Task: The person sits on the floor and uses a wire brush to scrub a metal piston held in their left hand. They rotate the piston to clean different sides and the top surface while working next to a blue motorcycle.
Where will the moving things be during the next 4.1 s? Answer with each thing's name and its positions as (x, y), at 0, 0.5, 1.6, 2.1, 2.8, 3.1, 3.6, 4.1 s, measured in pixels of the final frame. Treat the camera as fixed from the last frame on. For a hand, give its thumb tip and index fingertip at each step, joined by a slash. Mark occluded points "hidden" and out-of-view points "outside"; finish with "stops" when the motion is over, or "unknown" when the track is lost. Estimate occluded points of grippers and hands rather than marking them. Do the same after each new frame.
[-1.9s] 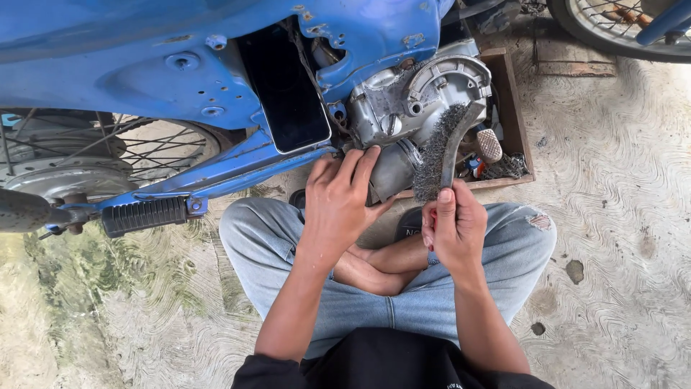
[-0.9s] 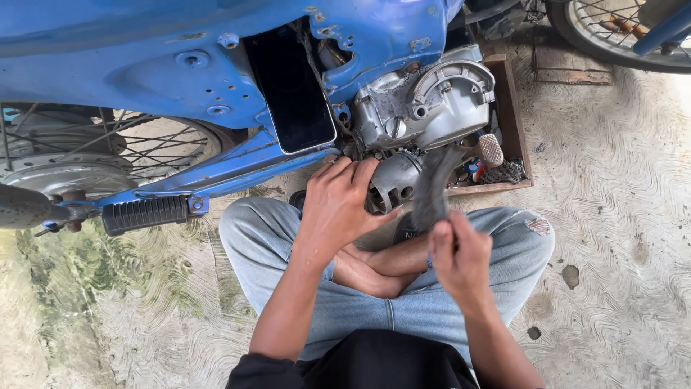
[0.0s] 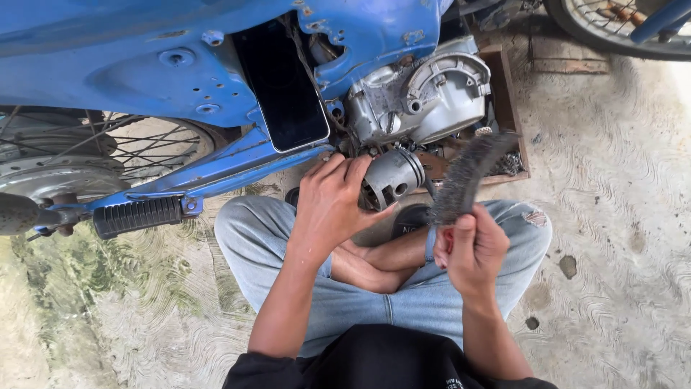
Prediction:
wire brush with red handle: (464, 186) (422, 185) (446, 173) (455, 170) (452, 180) (454, 173) (413, 196) (438, 167)
right hand: (468, 216)/(442, 230) (431, 207)/(423, 236) (450, 201)/(437, 225) (467, 201)/(441, 227) (464, 208)/(445, 243) (466, 202)/(447, 237) (420, 217)/(418, 242) (445, 198)/(431, 221)

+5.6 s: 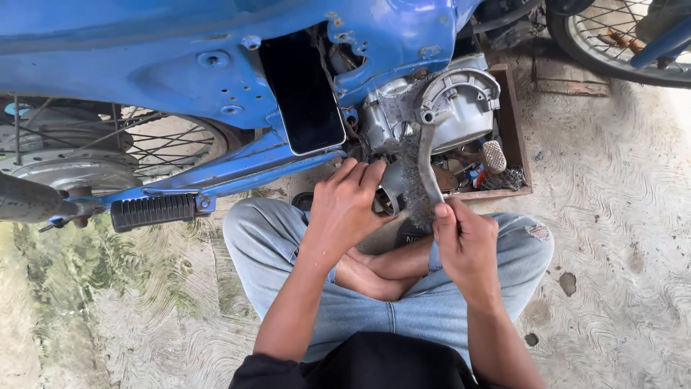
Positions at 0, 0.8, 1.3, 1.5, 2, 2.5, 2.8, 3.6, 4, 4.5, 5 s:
wire brush with red handle: (422, 173) (494, 180) (462, 187) (486, 186) (482, 209) (452, 184) (450, 201) (458, 186) (456, 189) (469, 197) (451, 199)
left hand: (394, 207)/(381, 165) (395, 208)/(382, 166) (395, 215)/(385, 168) (396, 216)/(384, 168) (401, 216)/(384, 170) (408, 216)/(378, 175) (416, 220)/(386, 169) (418, 210)/(374, 176) (419, 207)/(373, 176) (415, 210)/(383, 172) (391, 210)/(384, 160)
right hand: (441, 201)/(441, 239) (504, 206)/(467, 245) (478, 215)/(463, 244) (502, 208)/(469, 241) (493, 230)/(451, 259) (464, 206)/(434, 237) (455, 223)/(438, 254) (468, 209)/(441, 240) (466, 214)/(438, 247) (481, 221)/(452, 251) (444, 243)/(461, 209)

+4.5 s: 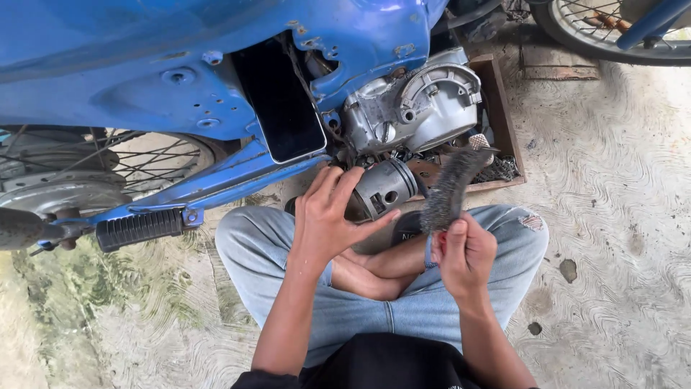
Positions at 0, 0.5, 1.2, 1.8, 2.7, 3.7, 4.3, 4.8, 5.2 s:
wire brush with red handle: (450, 192) (434, 195) (434, 205) (434, 209) (427, 197) (421, 182) (424, 180) (427, 181) (425, 167)
left hand: (398, 209)/(363, 173) (376, 209)/(364, 161) (395, 206)/(364, 166) (381, 204)/(361, 158) (380, 205)/(367, 161) (380, 202)/(365, 161) (378, 204)/(366, 161) stops
right hand: (462, 216)/(437, 248) (430, 240)/(444, 205) (435, 242)/(445, 213) (443, 249)/(450, 219) (442, 233)/(442, 206) (439, 219)/(436, 192) (442, 219)/(439, 189) (449, 221)/(443, 189) (443, 211)/(440, 177)

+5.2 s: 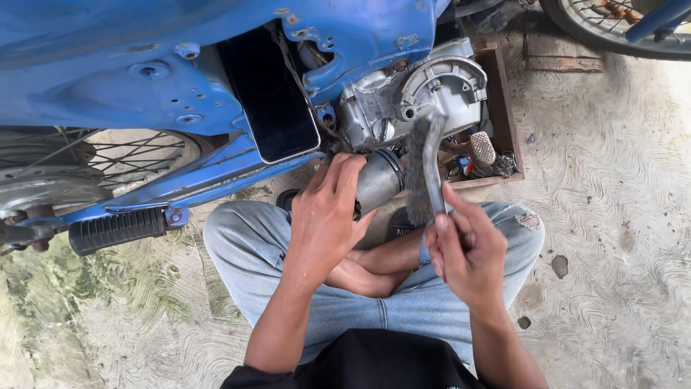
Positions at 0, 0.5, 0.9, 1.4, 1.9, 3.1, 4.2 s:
wire brush with red handle: (426, 171) (416, 156) (411, 157) (419, 193) (414, 181) (419, 170) (426, 163)
right hand: (443, 218)/(442, 182) (433, 203)/(433, 166) (434, 205)/(429, 174) (435, 237)/(433, 205) (427, 232)/(433, 201) (436, 215)/(437, 181) (436, 209)/(446, 179)

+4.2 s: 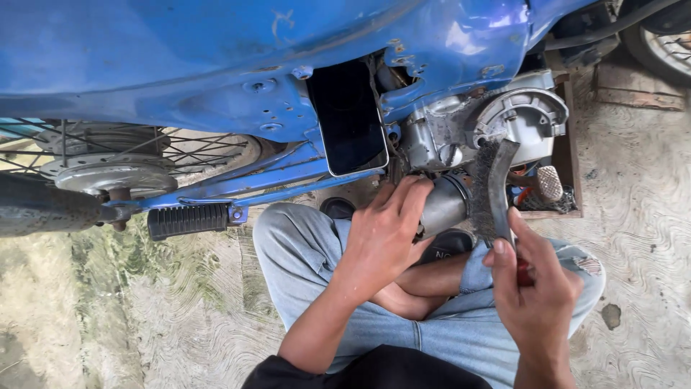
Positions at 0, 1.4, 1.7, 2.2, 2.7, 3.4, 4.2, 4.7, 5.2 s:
wire brush with red handle: (493, 194) (497, 221) (503, 205) (504, 184) (499, 209) (491, 189) (485, 193) (489, 247) (492, 183)
right hand: (498, 243)/(514, 215) (499, 261)/(514, 242) (504, 246)/(518, 226) (503, 226)/(520, 200) (499, 249)/(515, 229) (502, 241)/(516, 207) (498, 256)/(507, 222) (505, 300)/(512, 263) (504, 243)/(516, 209)

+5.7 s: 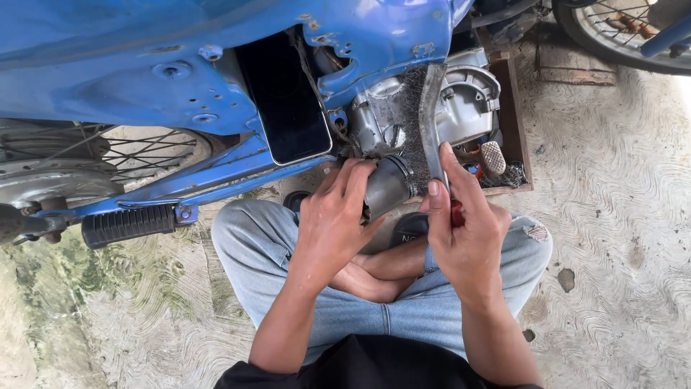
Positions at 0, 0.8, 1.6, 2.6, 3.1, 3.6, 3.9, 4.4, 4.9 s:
wire brush with red handle: (425, 135) (436, 184) (438, 209) (426, 167) (450, 203) (428, 185) (426, 173) (431, 221) (426, 215)
left hand: (373, 218)/(370, 167) (378, 214)/(371, 163) (378, 213)/(372, 164) (378, 214)/(374, 164) (380, 216)/(374, 164) (378, 214)/(374, 164) (377, 215)/(373, 166) (378, 216)/(373, 165) (394, 212)/(372, 166)
right hand: (433, 185)/(444, 151) (446, 230)/(454, 197) (457, 255)/(462, 222) (445, 215)/(451, 180) (459, 244)/(469, 215) (440, 231)/(450, 198) (441, 222)/(449, 185) (443, 261)/(449, 230) (434, 251)/(439, 223)

